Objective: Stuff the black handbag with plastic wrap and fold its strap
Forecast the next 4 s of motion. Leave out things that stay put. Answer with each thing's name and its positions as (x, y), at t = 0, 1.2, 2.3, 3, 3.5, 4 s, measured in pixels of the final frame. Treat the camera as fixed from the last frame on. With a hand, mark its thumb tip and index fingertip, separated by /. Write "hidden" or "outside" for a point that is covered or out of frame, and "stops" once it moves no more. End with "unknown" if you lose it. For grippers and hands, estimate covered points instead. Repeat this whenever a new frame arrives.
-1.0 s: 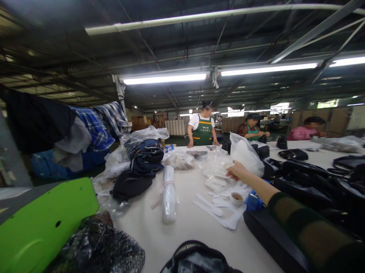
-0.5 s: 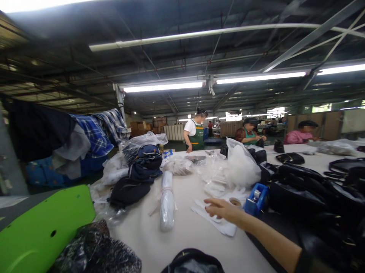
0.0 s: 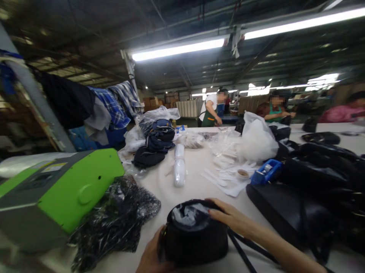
black handbag with long strap: (194, 234) (196, 237) (193, 237) (199, 224) (223, 244) (218, 250)
left hand: (176, 262)/(163, 229) (190, 237)/(179, 204) (182, 235)/(174, 217) unknown
right hand: (209, 214)/(202, 204) (221, 227)/(216, 206) (286, 218)/(273, 212) (273, 183)/(276, 188) (226, 166)/(234, 173) (218, 171)/(226, 178)

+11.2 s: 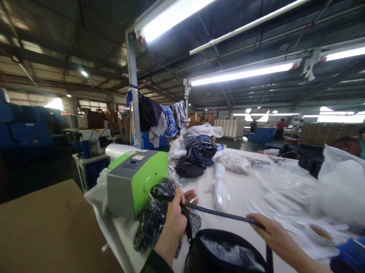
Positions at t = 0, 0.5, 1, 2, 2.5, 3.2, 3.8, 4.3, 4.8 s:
black handbag with long strap: (227, 256) (233, 262) (226, 258) (233, 260) (239, 262) outside (253, 264) outside (252, 268)
left hand: (180, 185)/(182, 205) (213, 196)/(217, 204) (216, 208)/(212, 210) (232, 216)/(224, 206) (229, 209)/(224, 216) (219, 199)/(216, 212) (238, 214)/(228, 224) (219, 196)/(213, 205) (217, 195)/(214, 209)
right hand: (250, 224)/(244, 222) (230, 184)/(221, 181) (214, 187)/(206, 178) (200, 173)/(197, 169) (196, 178)/(195, 179) (278, 268)/(268, 258) (297, 267)/(293, 271) (296, 255)/(275, 233) (282, 257)/(266, 241)

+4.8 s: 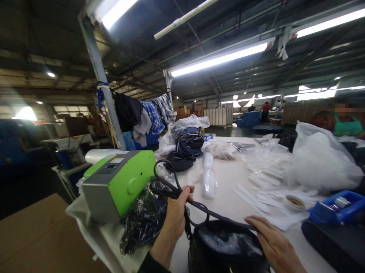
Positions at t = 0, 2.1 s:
left hand: (191, 187)/(191, 201) (216, 207)/(213, 201)
right hand: (258, 232)/(245, 220) (208, 189)/(207, 187)

